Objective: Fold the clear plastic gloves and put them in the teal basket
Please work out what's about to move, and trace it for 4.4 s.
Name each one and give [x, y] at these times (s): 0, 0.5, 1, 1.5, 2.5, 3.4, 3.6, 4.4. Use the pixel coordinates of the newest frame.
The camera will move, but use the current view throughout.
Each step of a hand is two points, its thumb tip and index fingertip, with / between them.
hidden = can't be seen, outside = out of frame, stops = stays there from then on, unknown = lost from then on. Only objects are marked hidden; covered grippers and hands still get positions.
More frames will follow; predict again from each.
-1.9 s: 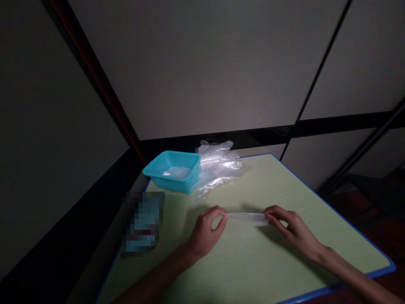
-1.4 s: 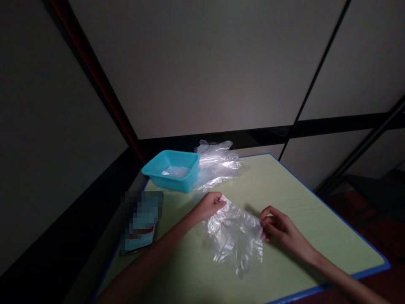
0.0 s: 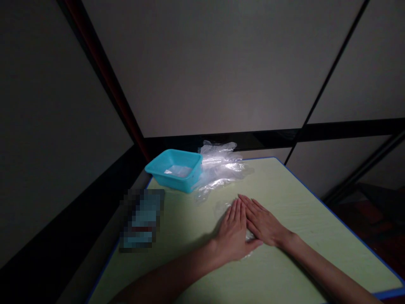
clear plastic glove: [244, 226] [238, 226] [235, 225] [237, 214] [243, 226] [241, 223] stops
left hand: [263, 241]/[245, 205] [247, 251]/[231, 209] [220, 243]/[213, 207] [252, 276]/[247, 228] [230, 209]/[237, 208] [216, 203]/[222, 205] [217, 204]/[223, 206] [221, 207]/[225, 208]
right hand: [244, 221]/[237, 204] [244, 221]/[238, 202] [244, 219]/[241, 200] [245, 218]/[242, 199] [258, 197]/[256, 211] [258, 202]/[263, 215] [263, 217]/[268, 226] [274, 241]/[276, 244]

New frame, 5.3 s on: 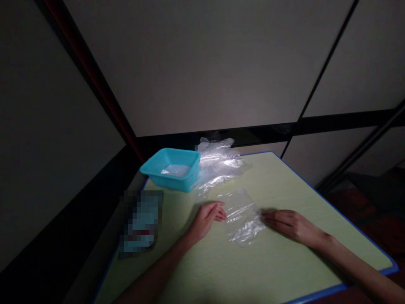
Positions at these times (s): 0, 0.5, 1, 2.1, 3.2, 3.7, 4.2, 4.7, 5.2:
clear plastic glove: [242, 217] [243, 216] [243, 217] [238, 217] [235, 202] [234, 202] [235, 201] [232, 203] [232, 203]
left hand: [222, 205]/[225, 206] [222, 205]/[226, 206] [222, 205]/[225, 206] [218, 204]/[221, 205] [216, 207]/[215, 197] [218, 205]/[215, 196] [222, 214]/[217, 194] [221, 212]/[216, 193] [219, 210]/[219, 194]
right hand: [274, 227]/[262, 224] [281, 229]/[269, 227] [275, 229]/[274, 231] [264, 217]/[253, 213] [249, 195]/[249, 190] [251, 194]/[248, 188] [253, 194]/[248, 190] [239, 214]/[234, 191] [238, 213]/[236, 191]

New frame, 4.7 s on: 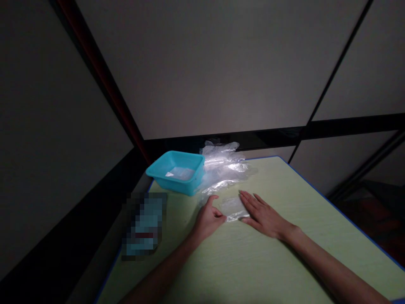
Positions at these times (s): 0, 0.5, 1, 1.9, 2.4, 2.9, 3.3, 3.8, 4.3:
clear plastic glove: [236, 209] [236, 209] [232, 205] [237, 207] [242, 212] [241, 213] [241, 212] [243, 217] [244, 212]
left hand: [224, 218]/[220, 198] [222, 216]/[222, 199] [266, 230]/[248, 200] [241, 226]/[231, 202] [225, 216]/[224, 197] [243, 252]/[252, 230] [245, 252]/[251, 231] [240, 248]/[244, 221] [238, 223]/[243, 228]
right hand: [242, 221]/[238, 197] [242, 220]/[240, 196] [243, 218]/[239, 199] [247, 210]/[241, 193] [259, 198]/[253, 198] [263, 217]/[261, 220] [264, 227]/[263, 232] [264, 229]/[256, 231] [257, 224]/[255, 218]

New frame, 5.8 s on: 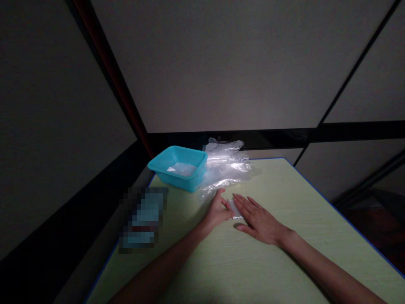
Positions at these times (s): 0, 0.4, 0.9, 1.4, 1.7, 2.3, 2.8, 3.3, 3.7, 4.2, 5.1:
left hand: [233, 215]/[227, 191] [229, 211]/[228, 199] [241, 228]/[241, 206] [243, 231]/[241, 207] [238, 236]/[245, 211] [236, 237]/[237, 201] [232, 219]/[237, 209] [236, 208]/[232, 210] [237, 209]/[230, 210] [238, 211]/[237, 208] [236, 214]/[234, 194]

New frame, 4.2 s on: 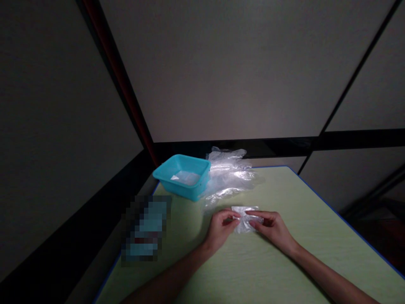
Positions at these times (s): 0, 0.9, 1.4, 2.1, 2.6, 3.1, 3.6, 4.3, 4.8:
clear plastic glove: [245, 220] [246, 220] [247, 222] [217, 176] [190, 166] [187, 167] [188, 176] [186, 171] [190, 181]
left hand: [242, 221]/[241, 218] [241, 224]/[238, 204] [237, 223]/[233, 204] [200, 210]/[205, 196] [201, 212]/[206, 196] [201, 212]/[208, 197] [201, 212]/[208, 199] stops
right hand: [249, 223]/[243, 215] [250, 223]/[245, 207] [250, 223]/[246, 207] [222, 172]/[218, 165] [192, 162]/[182, 157] [188, 166]/[180, 158] [186, 168]/[182, 162] [188, 168]/[179, 155] [199, 174]/[188, 178]

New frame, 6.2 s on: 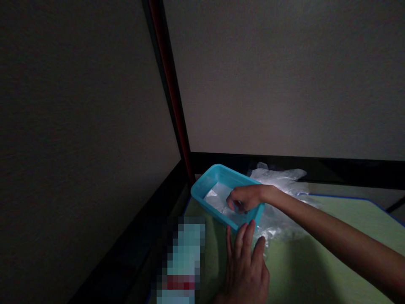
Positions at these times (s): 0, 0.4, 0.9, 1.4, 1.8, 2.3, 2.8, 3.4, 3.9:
clear plastic glove: hidden hidden hidden [279, 218] [282, 219] [344, 263] outside outside [375, 297]
left hand: [261, 258]/[266, 241] [255, 257]/[265, 239] [254, 257]/[264, 237] [252, 252]/[256, 224] [250, 246]/[254, 219] [273, 270]/[271, 240] [286, 275]/[289, 253] outside/[297, 260] [299, 289]/[288, 257]
right hand: [242, 212]/[234, 212] [243, 199]/[235, 202] [239, 206]/[233, 215] [278, 206]/[271, 196] [284, 234]/[275, 234] [377, 250]/[367, 258] [361, 256]/[335, 255] [372, 296]/[342, 241] [402, 243]/[376, 200]

